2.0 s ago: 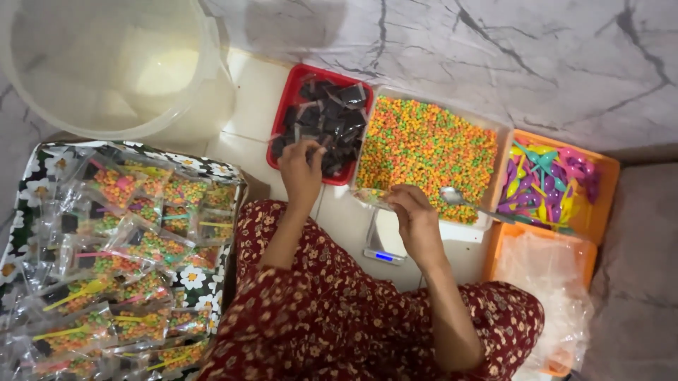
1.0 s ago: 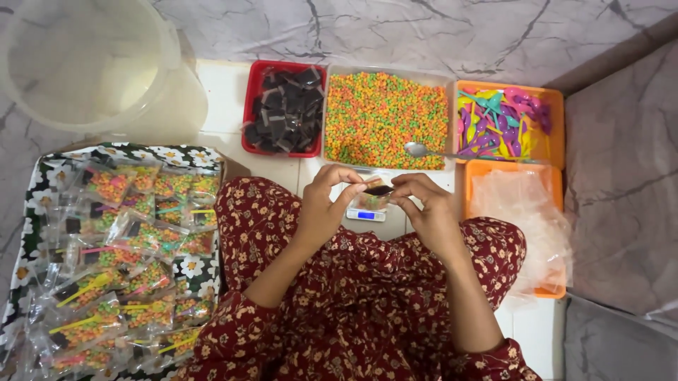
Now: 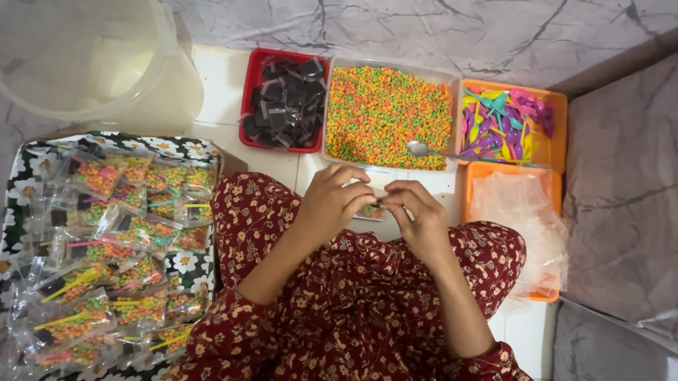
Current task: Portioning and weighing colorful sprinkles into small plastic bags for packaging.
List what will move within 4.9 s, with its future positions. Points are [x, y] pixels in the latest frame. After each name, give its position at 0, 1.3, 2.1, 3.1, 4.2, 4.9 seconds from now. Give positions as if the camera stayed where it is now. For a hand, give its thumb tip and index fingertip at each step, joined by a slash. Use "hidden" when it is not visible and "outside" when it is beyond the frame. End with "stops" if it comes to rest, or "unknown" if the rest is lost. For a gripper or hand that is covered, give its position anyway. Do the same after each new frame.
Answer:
small clear bag of sprinkles: [372, 208] [367, 218] [366, 231] [376, 230] [79, 213] [79, 213]
dark chocolate sachet: [378, 202] [373, 218] [371, 228] [380, 226] [50, 214] [50, 214]
left hand: [375, 197]/[371, 196] [366, 207]/[371, 199] [367, 214]/[364, 193] [368, 211]/[368, 200] outside [285, 170]/[260, 147]
right hand: [384, 202]/[382, 203] [388, 212]/[381, 209] [388, 220]/[389, 198] [382, 209]/[394, 188] [416, 190]/[416, 185] [419, 196]/[419, 189]

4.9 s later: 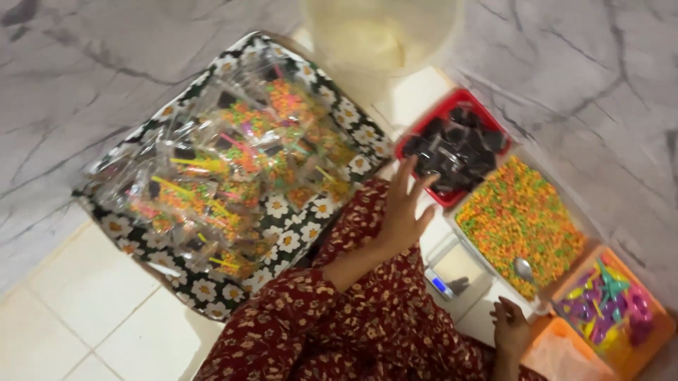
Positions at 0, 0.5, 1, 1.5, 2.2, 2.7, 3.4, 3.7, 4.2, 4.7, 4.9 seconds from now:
small clear zip bag: hidden hidden hidden hidden [549, 351] [543, 338] [542, 349] [523, 334] [555, 326] [582, 326] [588, 332]
left hand: [434, 207]/[437, 177] [432, 226]/[446, 217] [444, 227]/[461, 226] [456, 248]/[464, 235] [568, 357]/[586, 326] [531, 346]/[557, 327] [510, 350]/[555, 333] [515, 362]/[549, 340] [534, 345]/[556, 320] [570, 341]/[602, 318] [575, 346]/[604, 322]
right hand: [498, 306]/[501, 299] [605, 374]/[610, 370] outside outside [526, 371]/[525, 354] [559, 358]/[570, 356] [549, 374]/outside [524, 356]/[524, 359] [575, 357]/[577, 356] [561, 309]/[567, 304] [564, 308]/[569, 303]

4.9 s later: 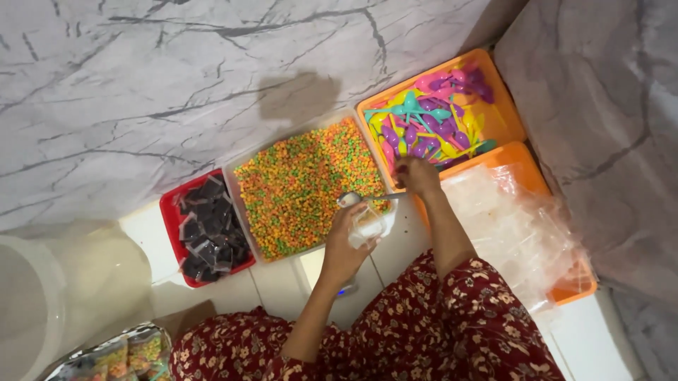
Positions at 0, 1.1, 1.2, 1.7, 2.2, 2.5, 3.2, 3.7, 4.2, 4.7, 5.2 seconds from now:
small clear zip bag: [371, 223] [323, 266] [315, 275] [290, 294] [272, 287] [266, 279] [266, 236] [286, 212] [277, 216] [273, 209] [273, 205]
small pink plastic spoon: [391, 159] [339, 271] [320, 286] [285, 292] [266, 287] [260, 279] hidden hidden hidden hidden hidden
metal spoon: [370, 198] [370, 198] [370, 198] [370, 198] [365, 191] [359, 194] [314, 192] [272, 209] [330, 184] [320, 176] [293, 190]
left hand: [381, 242]/[366, 205] [325, 285]/[316, 248] [322, 295]/[314, 255] [305, 309]/[287, 274] [289, 298]/[268, 271] [286, 286]/[262, 262] [284, 245]/[253, 222] [303, 220]/[276, 195] [291, 220]/[268, 188] [288, 215]/[255, 187] [293, 211]/[263, 184]
right hand: [399, 178]/[397, 171] [365, 268]/[359, 264] [338, 280]/[334, 279] [315, 266]/[306, 267] [388, 188]/[391, 174] [381, 185]/[381, 178] [341, 173]/[337, 166] [287, 202]/[275, 187] [342, 180]/[340, 171] [353, 161]/[356, 145] [323, 182]/[317, 164]

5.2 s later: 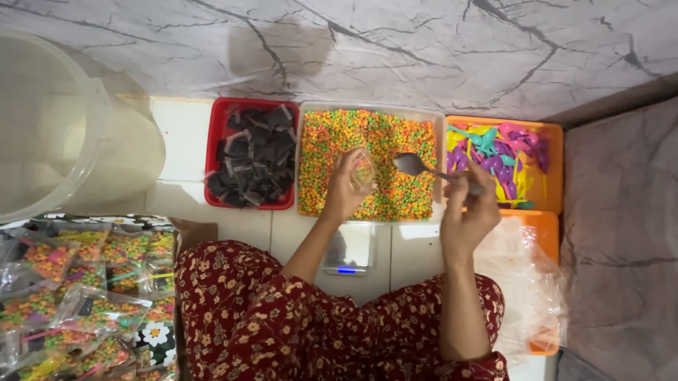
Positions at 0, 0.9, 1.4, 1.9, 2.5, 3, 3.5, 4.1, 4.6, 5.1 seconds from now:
small clear zip bag: [362, 171] [348, 175] [359, 168] [342, 174] [371, 168] [371, 191] [373, 218] [366, 241] stops
metal spoon: [429, 170] [399, 166] [442, 173] [414, 188] [423, 165] [424, 195] stops
left hand: [378, 186]/[364, 148] [359, 194]/[345, 151] [382, 184]/[363, 140] [360, 193]/[346, 153] [378, 184]/[365, 144] [383, 198]/[375, 170] [366, 218]/[375, 191] [305, 247]/[302, 229] [322, 259]/[313, 260] [311, 261]/[318, 259]
right hand: [463, 176]/[471, 159] [444, 160]/[447, 148] [473, 182]/[476, 167] [441, 188]/[444, 181] [471, 175]/[478, 163] [449, 206]/[493, 192] [384, 226]/[385, 220] [395, 249]/[399, 244] [401, 248]/[410, 236] [402, 248]/[411, 235]

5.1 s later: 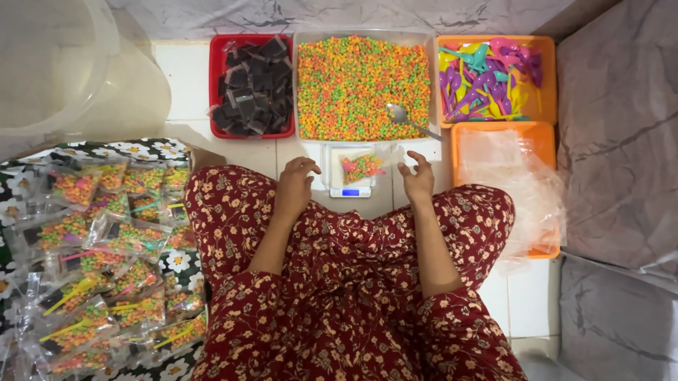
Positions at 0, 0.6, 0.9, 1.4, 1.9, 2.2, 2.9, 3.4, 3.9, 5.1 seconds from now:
small clear zip bag: [364, 166] [364, 166] [361, 167] [310, 123] [295, 125] [295, 122] [305, 140] [328, 173] [338, 185] [356, 201]
dark chocolate sachet: hidden hidden hidden [211, 115] [206, 116] [205, 110] [281, 120] [317, 165] [332, 179] [349, 201]
left hand: [312, 179]/[318, 176] [317, 176]/[319, 165] [266, 141]/[264, 132] [246, 126]/[235, 125] [234, 119]/[234, 121] [233, 103]/[234, 107] [271, 113]/[271, 106] [307, 155]/[316, 151] [314, 172]/[319, 146] [343, 192]/[360, 179]
right hand: [399, 166]/[408, 154] [389, 168]/[399, 159] [385, 169]/[389, 167] [330, 130]/[333, 124] [310, 128]/[311, 122] [310, 125]/[311, 119] [318, 142]/[317, 120] [348, 172]/[346, 158] [368, 183]/[369, 174] [359, 216]/[346, 207]

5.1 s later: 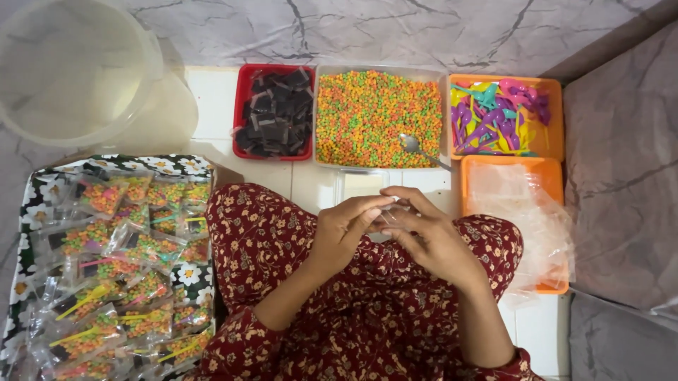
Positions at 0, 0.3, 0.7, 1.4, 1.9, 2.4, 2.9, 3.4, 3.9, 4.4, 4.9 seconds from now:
small clear zip bag: [383, 220] [387, 232] [396, 238] [351, 205] [165, 250] [19, 335] [33, 343] hidden hidden hidden hidden
small pink plastic spoon: hidden hidden hidden hidden [162, 245] [8, 333] hidden hidden hidden hidden hidden
dark chocolate sachet: [379, 219] [382, 223] [390, 231] [329, 210] [159, 257] hidden hidden hidden hidden hidden hidden
left hand: [375, 210]/[390, 199] [386, 226]/[387, 205] [390, 226]/[388, 213] [344, 207]/[339, 190] [142, 258]/[133, 250] outside [292, 192]/[276, 174] [372, 200]/[372, 184] [381, 207]/[385, 199] [397, 248]/[398, 237] [400, 244]/[403, 234]
right hand: [387, 234]/[376, 225] [404, 231]/[399, 215] [406, 227]/[416, 218] [423, 185]/[430, 158] [405, 198]/[404, 190] [410, 198]/[412, 192] [422, 218]/[422, 210] [539, 253]/[539, 242] [577, 201]/[582, 194] [529, 186]/[564, 175] [597, 201]/[602, 197]

